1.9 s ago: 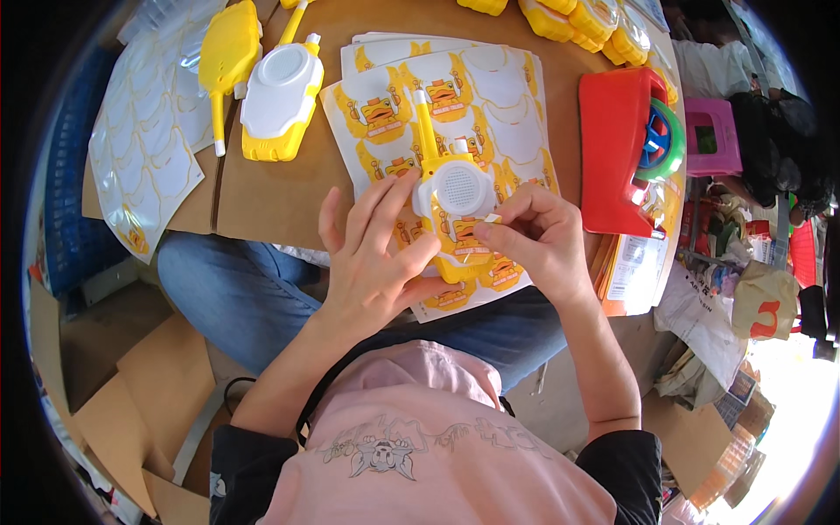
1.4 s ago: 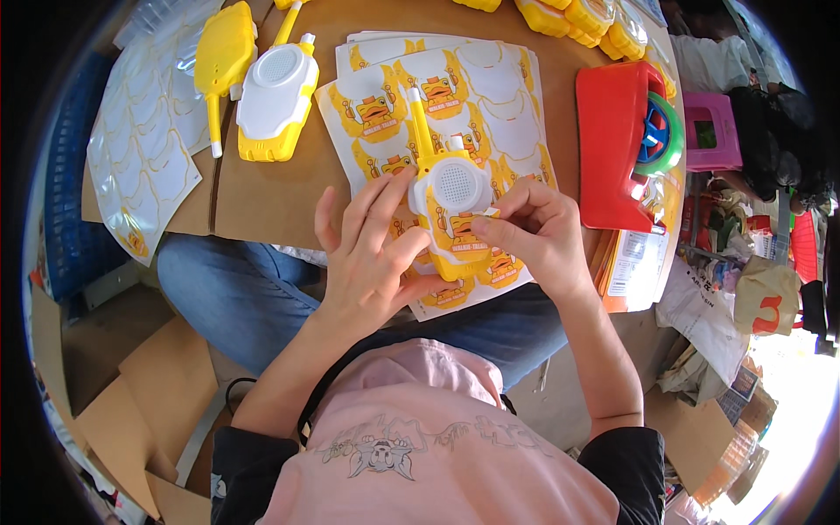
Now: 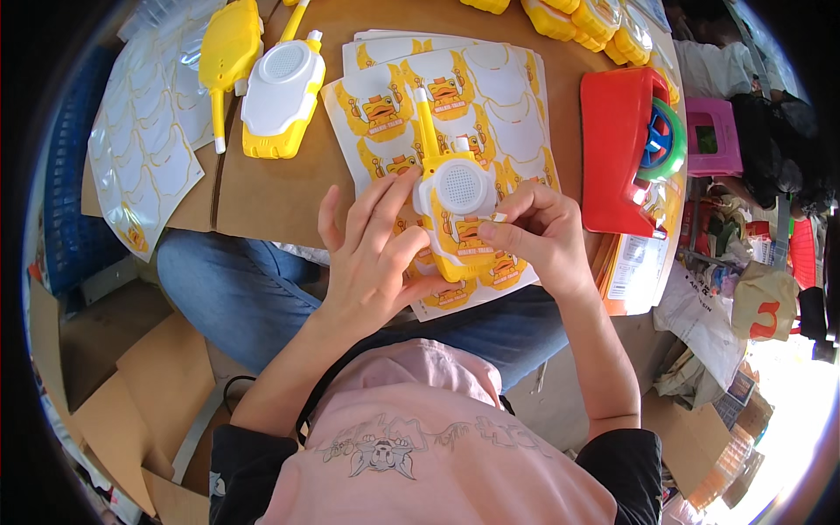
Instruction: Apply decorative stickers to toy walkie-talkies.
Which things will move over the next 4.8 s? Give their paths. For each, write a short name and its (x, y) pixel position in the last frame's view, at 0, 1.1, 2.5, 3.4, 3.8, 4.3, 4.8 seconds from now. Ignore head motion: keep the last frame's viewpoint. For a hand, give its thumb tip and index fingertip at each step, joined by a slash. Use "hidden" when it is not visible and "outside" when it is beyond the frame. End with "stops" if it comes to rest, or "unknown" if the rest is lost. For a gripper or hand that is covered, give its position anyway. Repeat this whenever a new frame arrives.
yellow and white toy walkie-talkie: (458, 209) (458, 207) (455, 205) (453, 204) (452, 202) (449, 204) (634, 147)
yellow cartoon sticker: (465, 236) (464, 235) (459, 238) (456, 228) (457, 227) (452, 226) (610, 184)
left hand: (451, 278)/(420, 237) (447, 280)/(435, 239) (456, 280)/(435, 208) (445, 279)/(422, 194) (447, 280)/(418, 185) (435, 278)/(414, 177) (468, 300)/(457, 180)
right hand: (481, 229)/(503, 225) (478, 229)/(499, 225) (475, 222)/(497, 219) (484, 189)/(479, 171) (482, 171)/(477, 171) (478, 244)/(488, 181) (660, 184)/(674, 139)

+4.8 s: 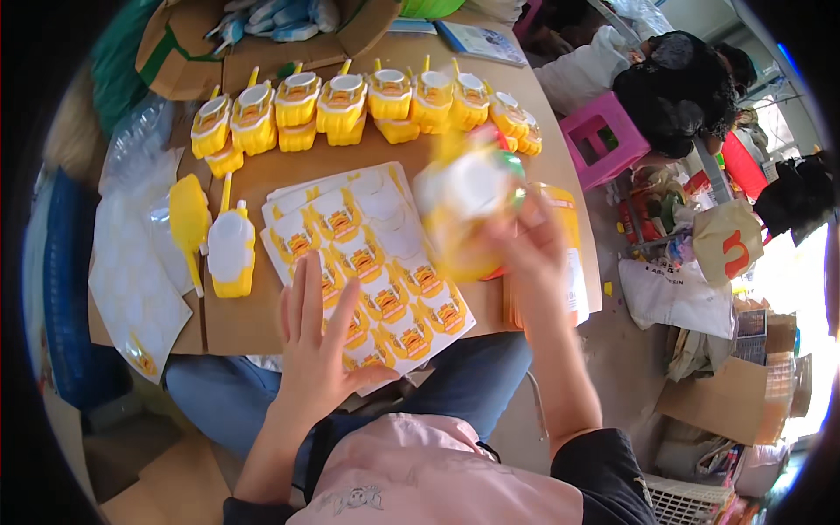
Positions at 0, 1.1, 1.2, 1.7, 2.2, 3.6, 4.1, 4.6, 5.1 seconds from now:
yellow and white toy walkie-talkie: (231, 249) (231, 249) (231, 249) (231, 249) (231, 249) (231, 249) (237, 237) (285, 267) (371, 286)
yellow cartoon sticker: (423, 278) (423, 278) (423, 278) (423, 278) (423, 278) (419, 287) (421, 247) (424, 196) (432, 180)
left hand: (393, 364)/(347, 283) (413, 272)/(407, 210) (417, 267)/(418, 215) (403, 259)/(410, 238) (419, 289)/(411, 236) (418, 313)/(413, 222) (278, 246)/(240, 207) (302, 302)/(254, 221) (205, 255)/(170, 213)
right hand: (496, 220)/(508, 175) (470, 224)/(472, 187) (447, 248)/(442, 220) (436, 271)/(427, 249) (445, 272)/(431, 245) (434, 289)/(442, 282) (454, 280)/(454, 260) (409, 290)/(436, 232) (376, 286)/(425, 208)

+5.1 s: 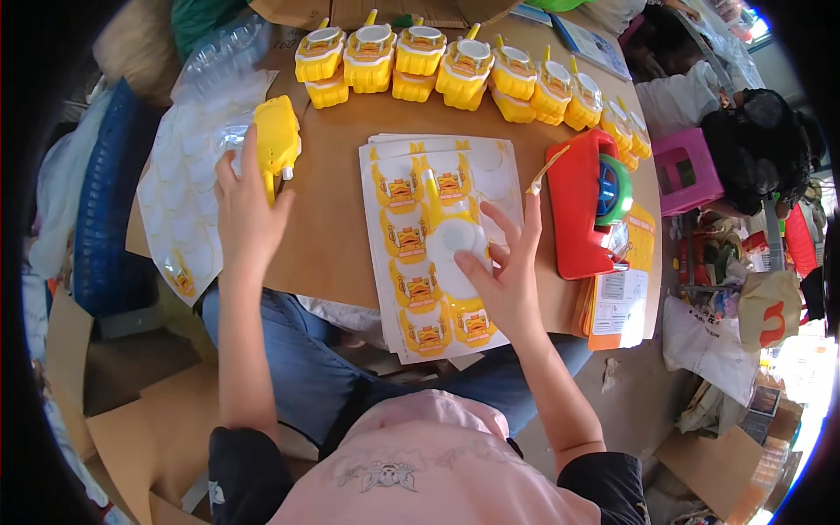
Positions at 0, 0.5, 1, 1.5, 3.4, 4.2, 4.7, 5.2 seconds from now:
yellow and white toy walkie-talkie: (459, 256) (476, 253) stops
yellow and white toy walkie-talkie: (277, 134) (377, 240) (410, 241) stops
yellow cartoon sticker: (547, 168) (562, 171) (566, 182) (582, 191) (550, 109) (543, 252) (483, 275) (478, 274)
left hand: (281, 185)/(252, 133) (283, 211)/(295, 204) (359, 101)/(341, 96) (377, 123)/(373, 117) (424, 298)/(380, 194) (434, 320)/(407, 212) (452, 315)/(448, 201) (460, 316)/(452, 203)
right hand: (462, 258)/(529, 193) (478, 252)/(546, 193) (482, 256)/(551, 202) (495, 265)/(570, 213) (490, 164)/(543, 130) (550, 268)/(560, 263) (500, 273)/(504, 273) (493, 268)/(497, 269)

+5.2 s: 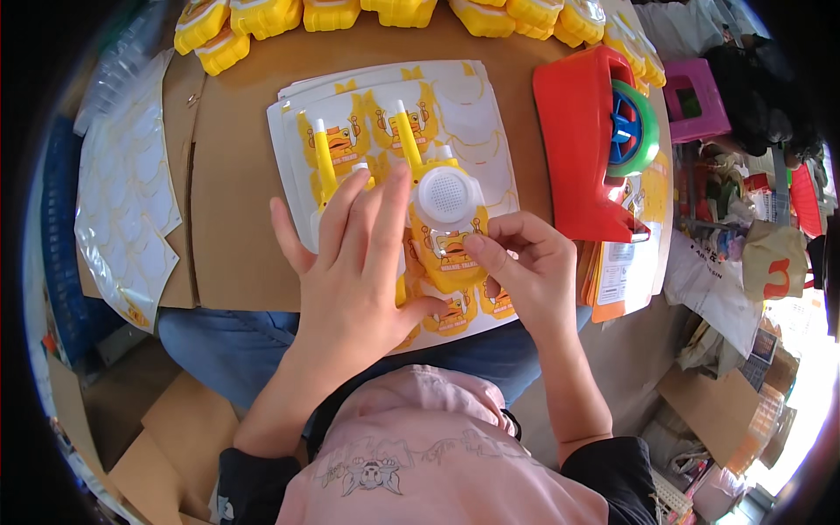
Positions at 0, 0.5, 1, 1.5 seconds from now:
yellow cartoon sticker: (450, 247) (475, 238) (472, 231) (460, 242)
left hand: (433, 301)/(395, 166) (436, 295)/(394, 159) (443, 292)/(384, 155) (443, 289)/(381, 155)
right hand: (469, 243)/(475, 238) (502, 223)/(503, 226) (493, 228)/(497, 227) (495, 236)/(495, 228)

